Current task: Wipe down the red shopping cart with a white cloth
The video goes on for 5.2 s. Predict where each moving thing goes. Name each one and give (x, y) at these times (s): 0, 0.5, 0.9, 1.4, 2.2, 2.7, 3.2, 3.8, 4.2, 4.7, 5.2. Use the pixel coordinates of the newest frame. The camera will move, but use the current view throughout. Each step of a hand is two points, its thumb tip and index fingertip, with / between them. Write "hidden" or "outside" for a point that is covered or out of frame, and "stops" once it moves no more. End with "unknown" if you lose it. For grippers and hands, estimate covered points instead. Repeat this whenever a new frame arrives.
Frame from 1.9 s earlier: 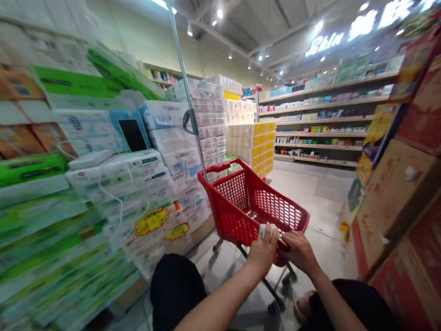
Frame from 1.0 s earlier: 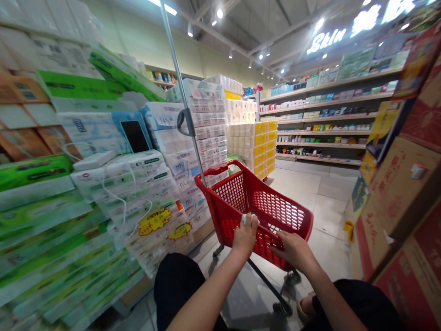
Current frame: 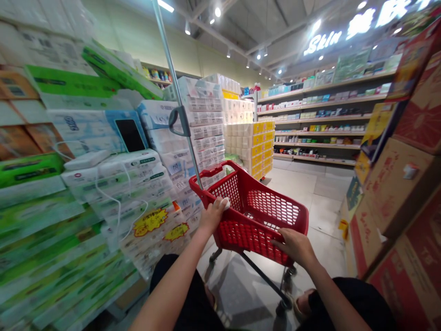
red shopping cart: (248, 213) (247, 214) (248, 213) (250, 212) (251, 208) (250, 207) (253, 212) (257, 211) (255, 211) stops
white cloth: (225, 203) (259, 225) (247, 216) (230, 208) (246, 215) (250, 234) (239, 228) (238, 221) (241, 240) (247, 241) (240, 242)
left hand: (221, 211)/(228, 201) (263, 237)/(268, 223) (242, 226)/(248, 214) (234, 217)/(238, 206) (246, 223)/(250, 214) (255, 250)/(262, 237) (234, 237)/(241, 226) (235, 231)/(242, 219) (243, 258)/(249, 236) (242, 255)/(251, 235) (248, 256)/(253, 235)
right hand: (273, 238)/(281, 240) (275, 238)/(276, 237) (268, 237)/(275, 241) (266, 240)/(269, 238) (270, 250)/(277, 246) (263, 246)/(264, 246) (249, 260)/(251, 247) (269, 252)/(275, 246) (263, 253)/(269, 248) (259, 251)/(264, 247) (260, 248)/(264, 245)

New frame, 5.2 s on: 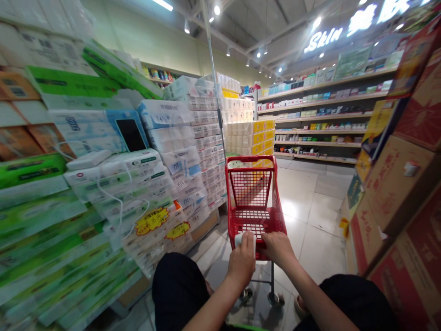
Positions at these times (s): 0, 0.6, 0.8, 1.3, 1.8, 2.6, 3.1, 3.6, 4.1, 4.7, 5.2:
red shopping cart: (254, 209) (252, 209) (252, 209) (256, 208) (253, 207) (249, 209) (253, 211) (249, 212) (248, 213) (254, 211) (269, 211)
white cloth: (240, 240) (232, 234) (232, 237) (248, 242) (266, 251) (277, 242) (280, 218) (263, 255) (272, 224) (254, 236) (293, 207)
left hand: (249, 254)/(253, 233) (225, 249)/(234, 230) (239, 255)/(243, 230) (247, 250)/(245, 227) (252, 237)/(252, 227) (253, 247)/(245, 245) (253, 251)/(244, 251) (237, 234)/(236, 241) (266, 253)/(260, 258) (235, 231)/(232, 244) (237, 228)/(234, 240)
right hand: (261, 246)/(265, 243) (254, 249)/(261, 244) (257, 249)/(261, 243) (250, 243)/(245, 226) (269, 244)/(262, 237) (278, 240)/(271, 234) (278, 211)/(272, 211) (264, 248)/(260, 246) (272, 215)/(268, 216) (253, 227)/(252, 227) (297, 206)/(291, 198)

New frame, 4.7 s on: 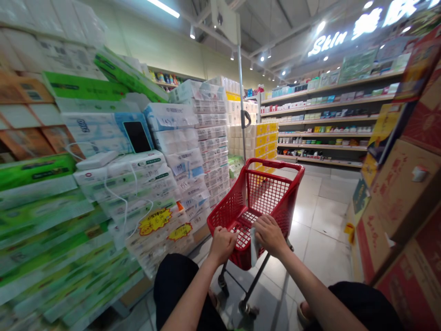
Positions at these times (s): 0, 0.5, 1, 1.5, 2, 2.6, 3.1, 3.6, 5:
red shopping cart: (256, 213) (271, 214) (272, 215) (269, 211) (267, 209) (265, 209) (258, 209) (254, 212) (252, 214)
white cloth: (256, 239) (296, 211) (275, 231) (261, 247) (286, 242) (290, 246) (296, 241) (285, 261) (260, 220)
left hand: (237, 233)/(234, 246) (239, 230)/(235, 243) (235, 229)/(235, 241) (248, 233)/(249, 239) (246, 235)/(246, 234) (267, 247)/(268, 241) (266, 245)/(265, 230) (271, 239)/(265, 229) (255, 219)/(254, 218)
right hand: (256, 230)/(254, 230) (300, 209)/(294, 201) (274, 229)/(267, 221) (254, 250)/(249, 241) (289, 244)/(285, 230) (269, 245)/(265, 233) (297, 239)/(295, 226) (280, 241)/(281, 243) (260, 223)/(259, 214)

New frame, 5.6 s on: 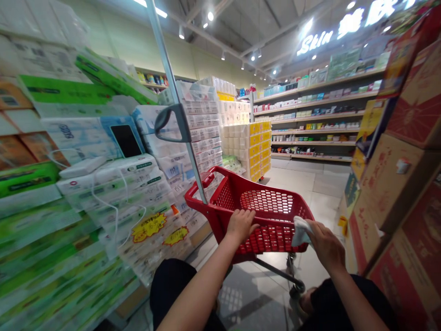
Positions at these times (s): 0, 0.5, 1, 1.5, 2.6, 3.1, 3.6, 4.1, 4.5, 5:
white cloth: (301, 231) (284, 231) (267, 227) (294, 232) (263, 228) (249, 231) (229, 221) (249, 227) (230, 220) (218, 214)
left hand: (258, 225)/(255, 214) (246, 222)/(240, 205) (248, 224)/(243, 204) (250, 223)/(244, 204) (277, 229)/(268, 214) (249, 223)/(255, 218) (233, 215)/(231, 207) (251, 219)/(249, 214) (232, 214)/(235, 208) (237, 218)/(241, 214)
right hand: (308, 231)/(307, 222) (280, 224)/(280, 217) (264, 225)/(261, 216) (293, 227)/(293, 218) (285, 226)/(278, 226) (284, 224)/(285, 228) (281, 225)/(283, 229) (266, 233)/(267, 224) (277, 237)/(279, 234) (268, 244)/(270, 242)

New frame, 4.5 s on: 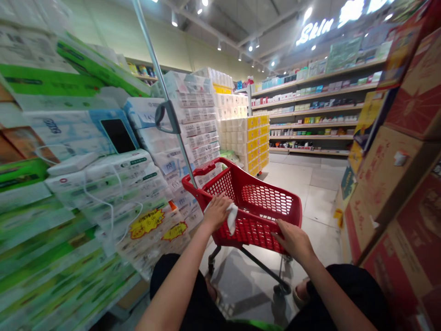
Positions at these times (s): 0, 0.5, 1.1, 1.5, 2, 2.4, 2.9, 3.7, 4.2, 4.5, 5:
red shopping cart: (243, 205) (243, 206) (241, 206) (242, 205) (239, 207) (237, 207) (239, 207) (257, 207) (258, 202) stops
white cloth: (229, 214) (217, 208) (224, 207) (243, 220) (240, 222) (229, 218) (213, 209) (228, 203) (248, 223) (250, 220) (245, 224)
left hand: (230, 208)/(233, 202) (235, 212)/(240, 209) (223, 209)/(230, 203) (256, 230)/(260, 217) (263, 226)/(267, 225) (248, 227)/(252, 221) (234, 214)/(235, 210) (245, 208)/(248, 207) (270, 239)/(271, 231) (255, 228)/(260, 221) (264, 239)/(266, 231)
right hand: (276, 230)/(278, 227) (267, 237)/(269, 235) (266, 236)/(267, 233) (265, 237)/(265, 232) (266, 239)/(265, 234) (265, 239)/(263, 231) (268, 236)/(268, 230) (278, 254)/(277, 239) (275, 245)/(280, 242) (266, 245)/(272, 239) (269, 238)/(271, 238)

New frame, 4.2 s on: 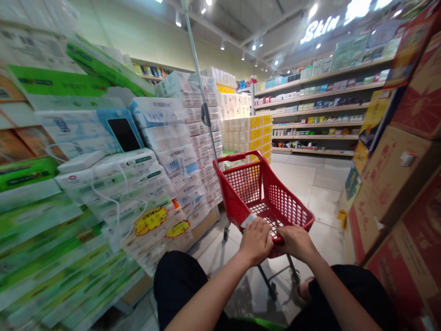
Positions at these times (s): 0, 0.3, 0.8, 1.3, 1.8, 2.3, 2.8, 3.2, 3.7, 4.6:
red shopping cart: (260, 201) (261, 201) (263, 200) (263, 199) (264, 201) (259, 200) (257, 202) (254, 201) stops
white cloth: (250, 222) (252, 219) (247, 223) (255, 228) (258, 232) (262, 242) (286, 231) (271, 234) (291, 222) (296, 220)
left hand: (272, 238)/(273, 230) (257, 227)/(262, 220) (266, 238)/(268, 231) (257, 220)/(258, 214) (270, 246)/(271, 229) (258, 224)/(262, 219) (263, 224)/(261, 224) (259, 225)/(257, 222) stops
right hand: (276, 245)/(282, 241) (268, 244)/(274, 238) (271, 237)/(272, 237) (267, 240)/(271, 235) (275, 244)/(269, 223) (262, 236)/(261, 229) (294, 227)/(290, 224) (278, 230)/(276, 228) (296, 220)/(293, 216) (299, 220)/(295, 215)

